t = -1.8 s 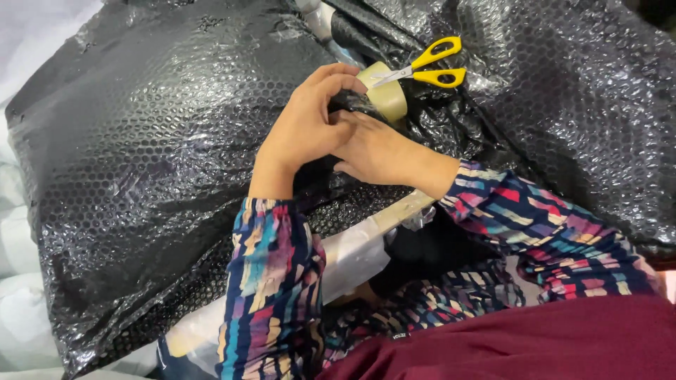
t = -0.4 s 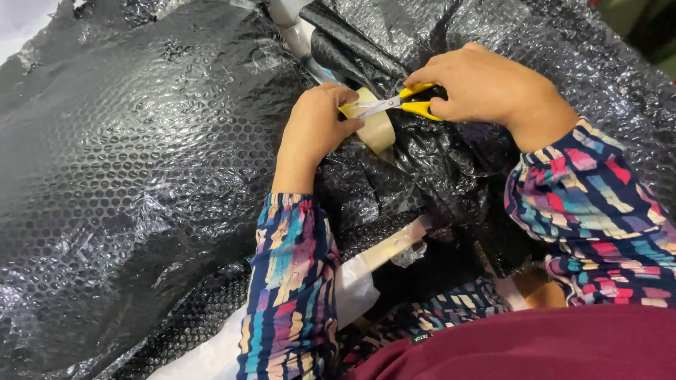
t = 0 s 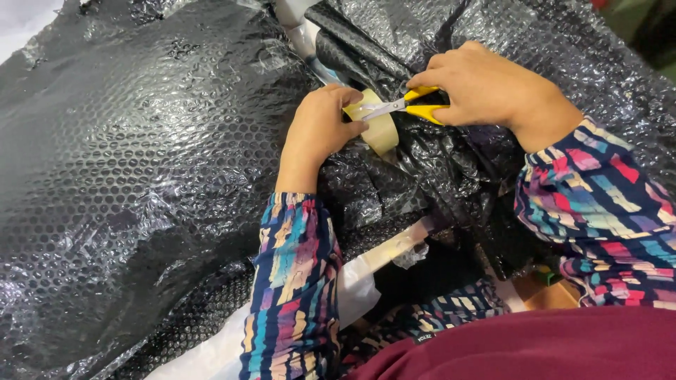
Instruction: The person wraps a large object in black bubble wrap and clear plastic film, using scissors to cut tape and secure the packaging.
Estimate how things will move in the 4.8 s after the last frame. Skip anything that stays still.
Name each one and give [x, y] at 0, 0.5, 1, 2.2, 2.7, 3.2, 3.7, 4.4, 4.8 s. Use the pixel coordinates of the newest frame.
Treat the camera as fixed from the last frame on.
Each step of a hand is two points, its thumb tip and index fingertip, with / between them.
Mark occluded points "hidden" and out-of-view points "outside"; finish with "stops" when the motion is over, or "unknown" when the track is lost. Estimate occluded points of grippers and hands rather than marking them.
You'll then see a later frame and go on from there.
yellow-handled scissors: [406, 104] [403, 98] [401, 92] [375, 56] [362, 66] [366, 55] [366, 59] [368, 61] [379, 69]
left hand: [365, 126]/[359, 98] [366, 122]/[360, 97] [367, 116]/[356, 101] [347, 96]/[347, 100] [352, 96]/[350, 103] [373, 118]/[355, 81] [372, 129]/[356, 78] [365, 101]/[362, 102] [361, 97]/[352, 109]
right hand: [428, 110]/[408, 84] [435, 104]/[414, 83] [428, 93]/[409, 91] [377, 85]/[371, 49] [376, 88]/[368, 65] [379, 78]/[369, 54] [376, 85]/[370, 58] [377, 87]/[373, 58] [381, 100]/[389, 67]

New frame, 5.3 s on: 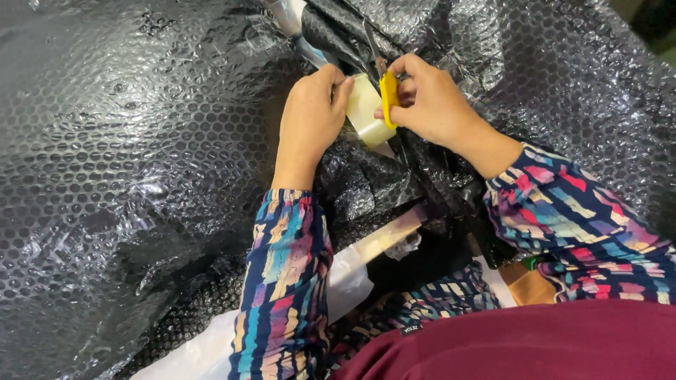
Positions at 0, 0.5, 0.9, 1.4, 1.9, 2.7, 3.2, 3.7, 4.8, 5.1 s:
yellow-handled scissors: [386, 79] [389, 91] [392, 107] [416, 84] [434, 75] [420, 76] [416, 76] stops
roll of clear tape: [369, 112] [367, 116] [370, 117] [383, 118] [391, 121] stops
left hand: [348, 81]/[339, 96] [345, 77]/[341, 92] [344, 72]/[339, 88] [359, 78]/[359, 94] [371, 80]/[369, 86] stops
right hand: [378, 118]/[388, 80] [378, 128]/[389, 95] [385, 140]/[391, 108] [438, 107]/[431, 67] [467, 86]/[447, 50] [453, 86]/[430, 54] [448, 84]/[425, 55] [446, 83]/[422, 52] [443, 77]/[421, 55] [446, 75]/[423, 55]

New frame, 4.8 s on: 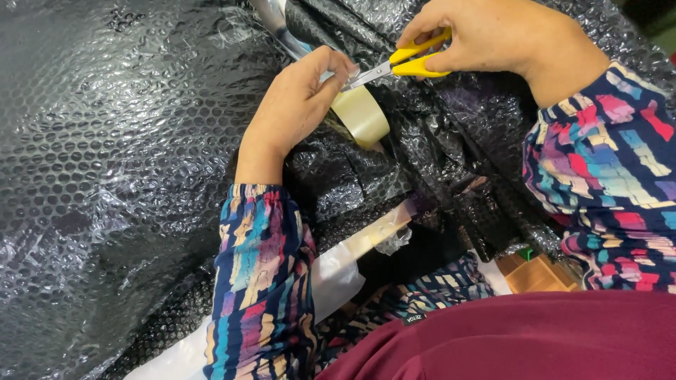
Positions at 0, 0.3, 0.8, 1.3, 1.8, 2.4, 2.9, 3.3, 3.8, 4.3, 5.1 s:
yellow-handled scissors: [393, 66] [393, 66] [389, 69] [382, 73] [379, 75] [413, 79] [399, 83] stops
strip of clear tape: [352, 74] [351, 74] [352, 72] [351, 70] [351, 69] [339, 51] [339, 52] [345, 61] [351, 55] [364, 95] [251, 255]
left hand: [342, 71]/[344, 79] [342, 71]/[345, 78] [342, 72]/[344, 79] [341, 72]/[345, 78] [343, 70]/[344, 77] [331, 53]/[330, 67] [330, 53]/[333, 66] [339, 63]/[341, 75] [340, 57]/[345, 69] [340, 94]/[335, 103] [235, 265]/[240, 261]
right hand: [425, 65]/[402, 43] [428, 63]/[403, 42] [421, 69]/[398, 49] [415, 74]/[390, 48] [412, 71]/[387, 53] [452, 86]/[420, 58] [430, 88]/[410, 61] [428, 87]/[410, 60] [436, 94]/[439, 78] [382, 110]/[367, 79] [262, 250]/[260, 248]

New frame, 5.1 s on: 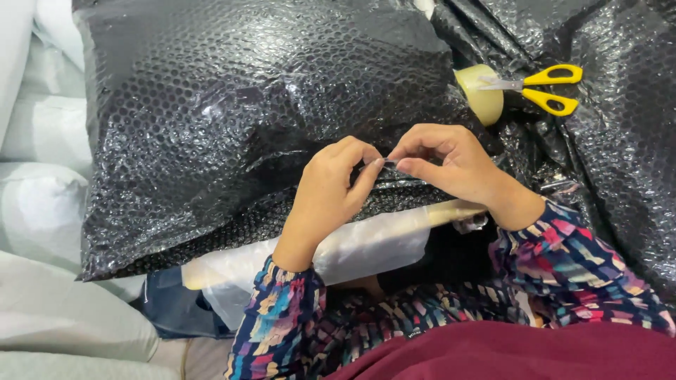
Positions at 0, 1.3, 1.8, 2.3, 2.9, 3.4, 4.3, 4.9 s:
black bubble-wrapped package: [264, 116] [289, 110] [289, 126] [289, 125] [284, 110] [281, 103] [284, 85] [283, 80]
strip of clear tape: [389, 161] [324, 219] [338, 246] [353, 273] [332, 201] [318, 172] [312, 154] [310, 137]
left hand: [380, 161]/[380, 162] [281, 174]/[275, 139] [278, 170]/[278, 176] [283, 182]/[278, 181] [277, 207]/[268, 185] [256, 173]/[249, 171] [244, 152]/[247, 158] [279, 146]/[257, 149]
right hand: [396, 163]/[393, 162] [333, 208]/[311, 167] [353, 225]/[332, 191] [364, 267]/[351, 222] [343, 189]/[334, 161] [335, 158]/[331, 146] [326, 149]/[330, 135] [327, 134]/[326, 128]

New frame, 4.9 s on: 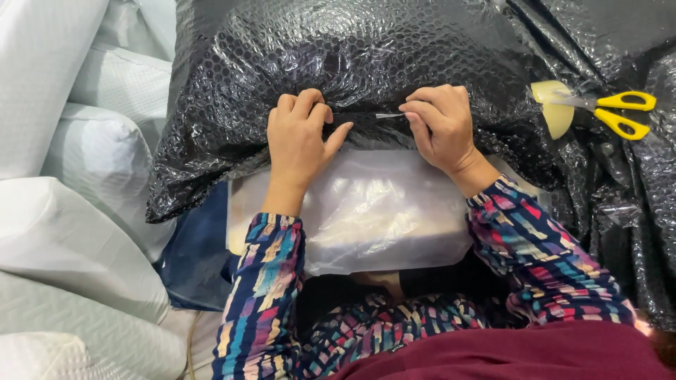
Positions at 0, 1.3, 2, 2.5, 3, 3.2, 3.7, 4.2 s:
black bubble-wrapped package: [354, 63] [337, 75] [339, 74] [344, 74] [356, 65] [357, 57] [378, 41] [370, 46]
strip of clear tape: [390, 115] [343, 113] [345, 110] [354, 112] [360, 107] stops
left hand: [349, 122]/[326, 122] [347, 119]/[323, 123] [345, 118]/[323, 123] [348, 121]/[324, 123] [352, 119]/[324, 120] [352, 116]/[324, 119] [353, 115]/[330, 114] [456, 145]/[462, 144]
right hand: [407, 114]/[402, 110] [360, 116]/[364, 127] [341, 148]/[354, 112] [363, 166]/[361, 133] [442, 136]/[437, 111] [454, 132]/[463, 108] [470, 121]/[480, 118] [473, 123]/[478, 124]

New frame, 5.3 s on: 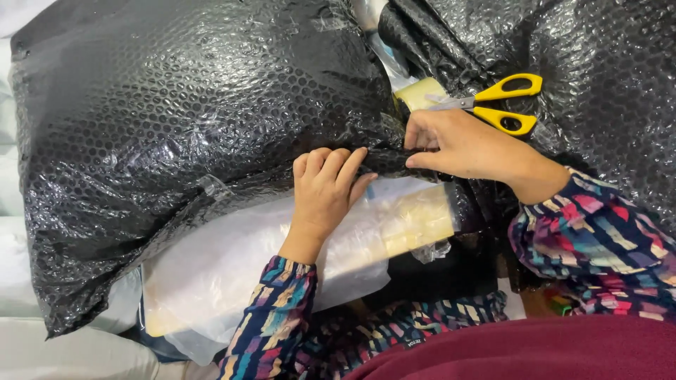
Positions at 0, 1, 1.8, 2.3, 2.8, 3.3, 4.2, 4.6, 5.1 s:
black bubble-wrapped package: [195, 116] [184, 128] [185, 128] [190, 121] [191, 119] [191, 119] [194, 118] [190, 119] [191, 113]
left hand: [373, 171]/[363, 150] [374, 179]/[382, 159] [384, 169]/[377, 161] [386, 182]/[387, 169] [396, 193]/[389, 185] [392, 190]/[398, 190] [399, 192]/[395, 169] [392, 174]/[380, 166] [343, 147]/[328, 155]
right hand: [413, 159]/[413, 150] [407, 174]/[404, 164] [427, 204]/[433, 183] [445, 192]/[431, 188] [423, 159]/[417, 149] [417, 197]/[421, 164] [406, 184]/[400, 172] [403, 179]/[401, 166] [407, 145]/[405, 151]

